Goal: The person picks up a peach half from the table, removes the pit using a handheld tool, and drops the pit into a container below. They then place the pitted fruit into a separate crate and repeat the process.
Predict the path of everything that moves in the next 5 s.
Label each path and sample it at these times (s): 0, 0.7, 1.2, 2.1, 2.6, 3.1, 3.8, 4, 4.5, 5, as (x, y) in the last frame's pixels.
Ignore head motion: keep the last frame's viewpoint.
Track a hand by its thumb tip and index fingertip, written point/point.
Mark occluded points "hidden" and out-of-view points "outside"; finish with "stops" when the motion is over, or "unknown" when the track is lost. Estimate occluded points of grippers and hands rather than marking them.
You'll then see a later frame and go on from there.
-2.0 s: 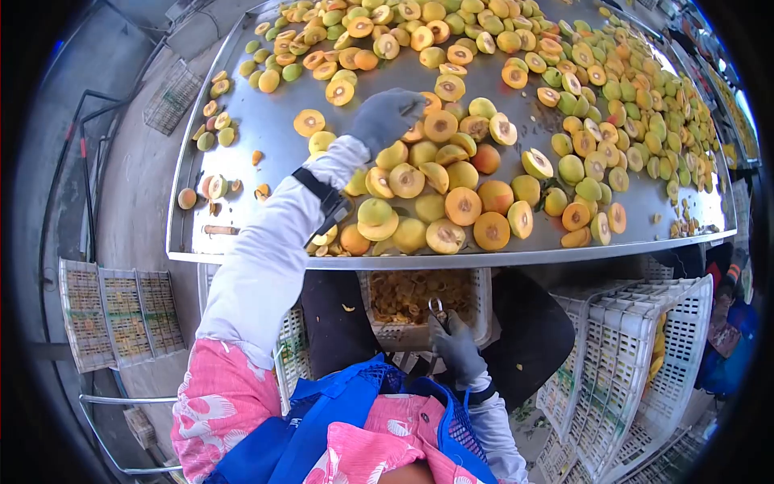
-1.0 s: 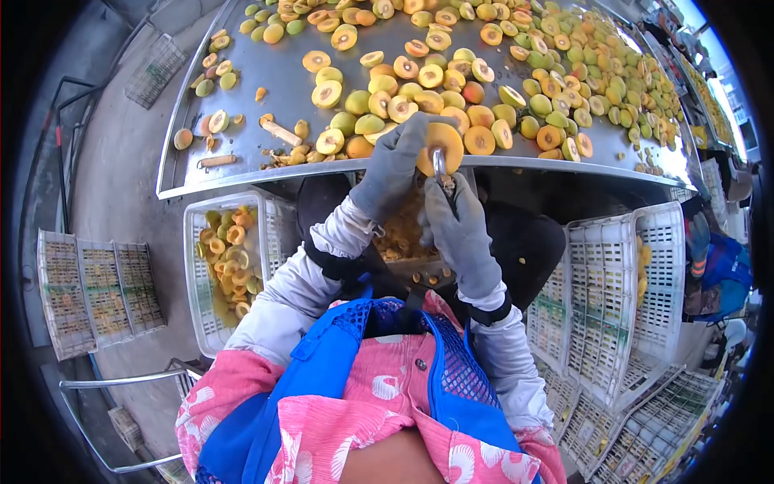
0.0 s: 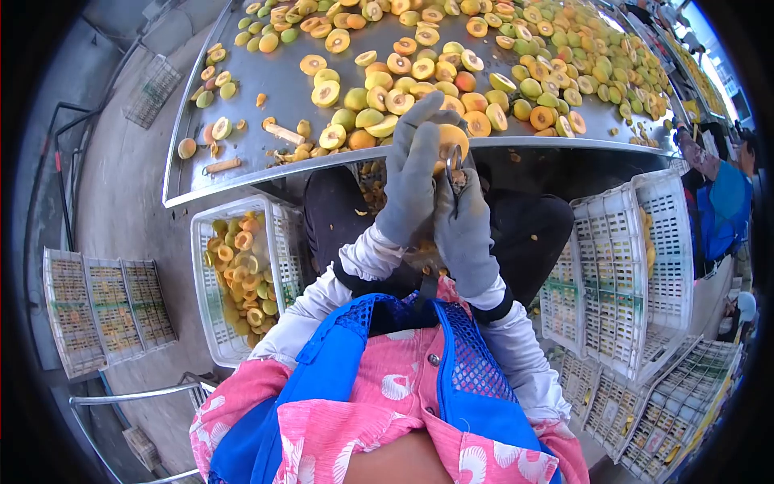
dark-handled metal loop pitting tool: (456, 171) (466, 170) (466, 171) (459, 174) (467, 169) (459, 190) (451, 204) (444, 214) (424, 208) (416, 232)
yellow-orange peach half: (450, 145) (463, 149) (470, 153) (465, 155) (469, 153) (462, 159) (456, 184) (452, 199) (345, 203) hidden
left hand: (427, 128)/(441, 109) (454, 123)/(463, 91) (459, 128)/(475, 110) (470, 152)/(487, 130) (468, 126)/(492, 122) (464, 143)/(480, 118) (455, 145)/(468, 163) (449, 162)/(462, 179) (319, 181)/(345, 184) (292, 318)/(286, 324)
right hand: (439, 179)/(444, 180) (449, 175)/(446, 180) (452, 175)/(442, 189) (447, 173)/(442, 181) (454, 173)/(445, 180) (444, 188)/(442, 189) (438, 207)/(433, 240) (442, 217)/(433, 252) (415, 215)/(412, 235) (409, 242)/(420, 244)

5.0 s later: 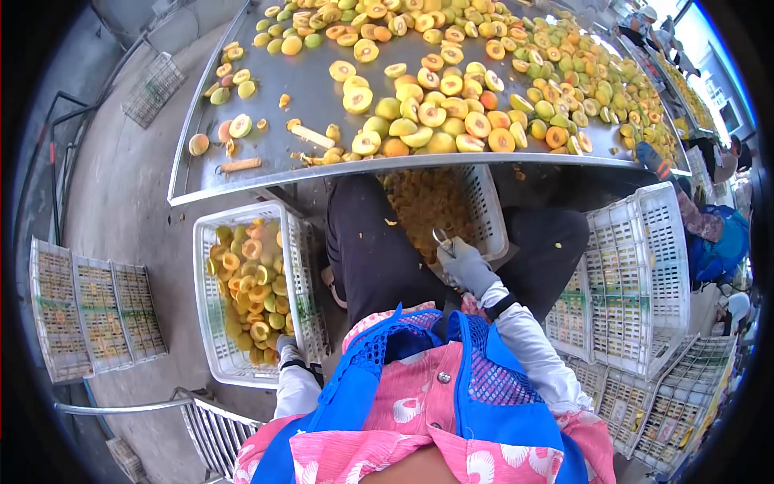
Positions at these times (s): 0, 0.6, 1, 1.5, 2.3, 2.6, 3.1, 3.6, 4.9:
dark-handled metal loop pitting tool: (444, 242) (476, 229) (493, 211) (494, 208) (526, 168) (531, 175) (532, 186) (518, 196) (511, 209)
orange peach half: hidden hidden hidden (476, 78) (519, 129) (528, 155) (535, 169) (519, 195) (504, 204)
left hand: (297, 333)/(290, 340) (441, 95)/(446, 71) (450, 94)/(448, 74) (478, 75)/(471, 66) (521, 124)/(525, 118) (524, 134)/(531, 132) (528, 146)/(538, 141) (506, 161)/(530, 167) (499, 188)/(495, 162)
right hand: (437, 251)/(446, 254) (469, 233)/(472, 243) (489, 214)/(487, 224) (488, 212)/(487, 219) (517, 172)/(513, 178) (521, 179)/(517, 184) (520, 192)/(513, 196) (526, 204)/(512, 228) (515, 206)/(499, 223)

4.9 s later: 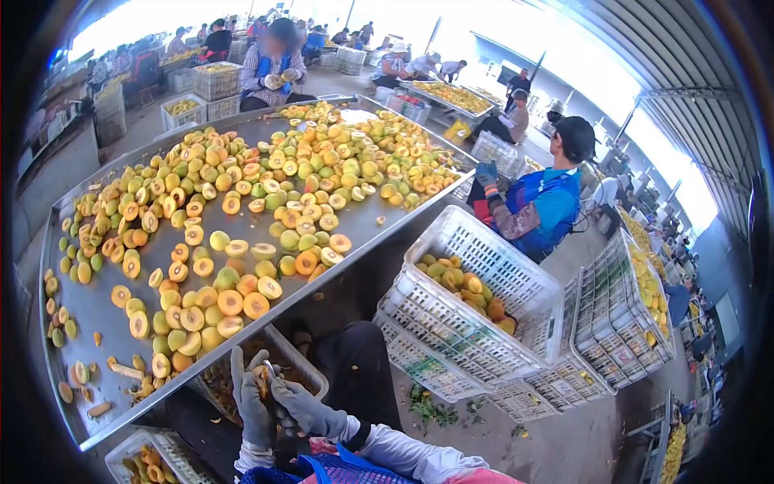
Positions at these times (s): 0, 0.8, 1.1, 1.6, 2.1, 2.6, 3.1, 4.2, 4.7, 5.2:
dark-handled metal loop pitting tool: (271, 381) (258, 372) (252, 376) (248, 415) (231, 430) (168, 405) (72, 325) (70, 290) stops
pitting tool with pale wooden handle: (126, 370) (126, 370) (126, 370) (126, 370) (126, 370) (126, 370) (122, 368) (164, 333) (163, 338) (217, 377)
orange peach half: (262, 381) (232, 389) (211, 407) hidden hidden hidden hidden hidden hidden hidden
orange peach half with blushed skin: (85, 273) (85, 273) (85, 273) (85, 273) (85, 273) (85, 273) (85, 273) (91, 280) (132, 319) (193, 370)
left hand: (246, 375)/(238, 348) (201, 374)/(218, 367) (175, 392)/(195, 374) outside outside/(192, 480) (186, 431)/(179, 415) (81, 337)/(82, 336) (91, 281)/(85, 272) (108, 311)/(128, 304) (204, 373)/(183, 352)
right hand: (271, 378)/(270, 397) (264, 381)/(265, 396) (253, 390)/(255, 391) (252, 424)/(261, 426) (237, 439)/(243, 438) (167, 405)/(166, 407) (134, 382)/(129, 372) (163, 337)/(165, 336) (168, 348)/(169, 352) (217, 391)/(226, 393)

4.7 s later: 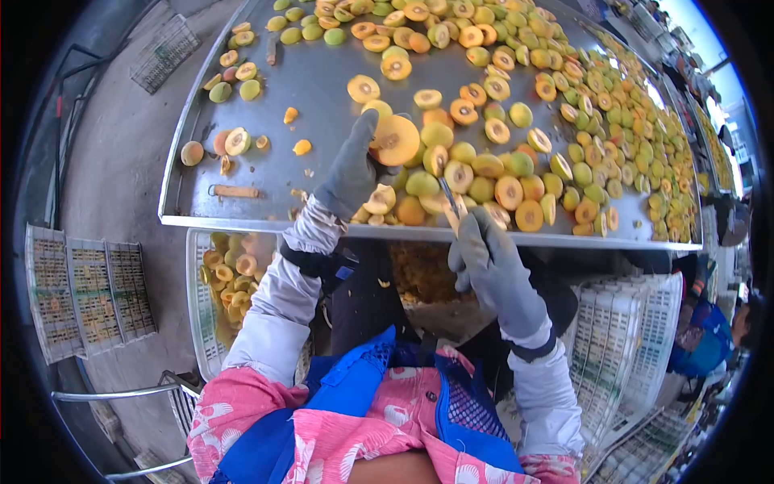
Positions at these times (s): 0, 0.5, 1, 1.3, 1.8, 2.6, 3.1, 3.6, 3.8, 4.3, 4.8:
pitting tool with pale wooden handle: (456, 212) (487, 298) (491, 325) (491, 326) (492, 329) (490, 337) (484, 353) (460, 332) (464, 324) (480, 313) (486, 309)
orange peach half with blushed skin: (394, 140) (477, 286) (477, 302) (492, 315) (492, 325) (503, 321) (507, 328) (456, 293) (403, 292) (273, 320) hidden
left hand: (363, 112)/(399, 119) (484, 292)/(482, 257) (471, 295)/(488, 273) (489, 314)/(500, 279) (491, 301)/(503, 289) (510, 298)/(516, 295) (512, 305)/(520, 306) (458, 276)/(478, 275) (381, 273)/(412, 266) (278, 317)/(263, 305) (331, 221)/(328, 210)
right hand: (460, 233)/(453, 235) (478, 316)/(479, 318) (494, 334)/(475, 342) (488, 337)/(474, 339) (486, 342)/(480, 339) (493, 345)/(467, 361) (505, 343)/(471, 372) (479, 331)/(450, 355) (479, 320)/(452, 344) (492, 306)/(468, 324) (494, 301)/(476, 314)

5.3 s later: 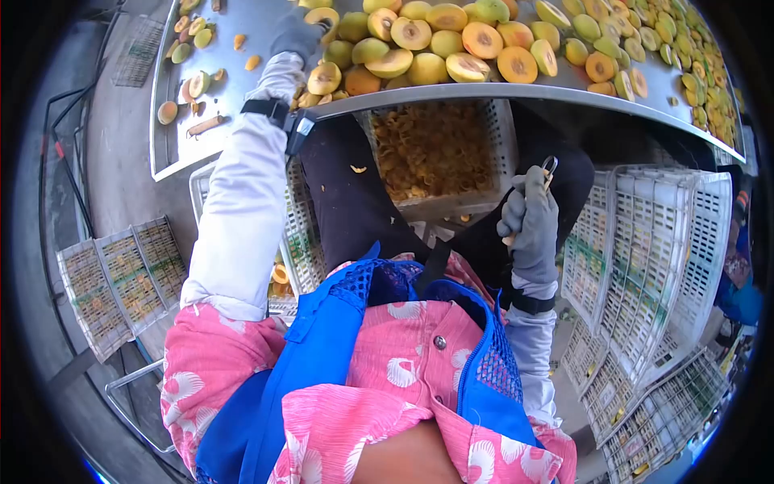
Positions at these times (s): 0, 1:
pitting tool with pale wooden handle: (544, 179) (427, 192)
yellow-green peach half: (322, 23) (412, 162)
left hand: (328, 22)/(306, 22) (378, 149)/(414, 128)
right hand: (535, 171)/(515, 185) (406, 207)/(425, 205)

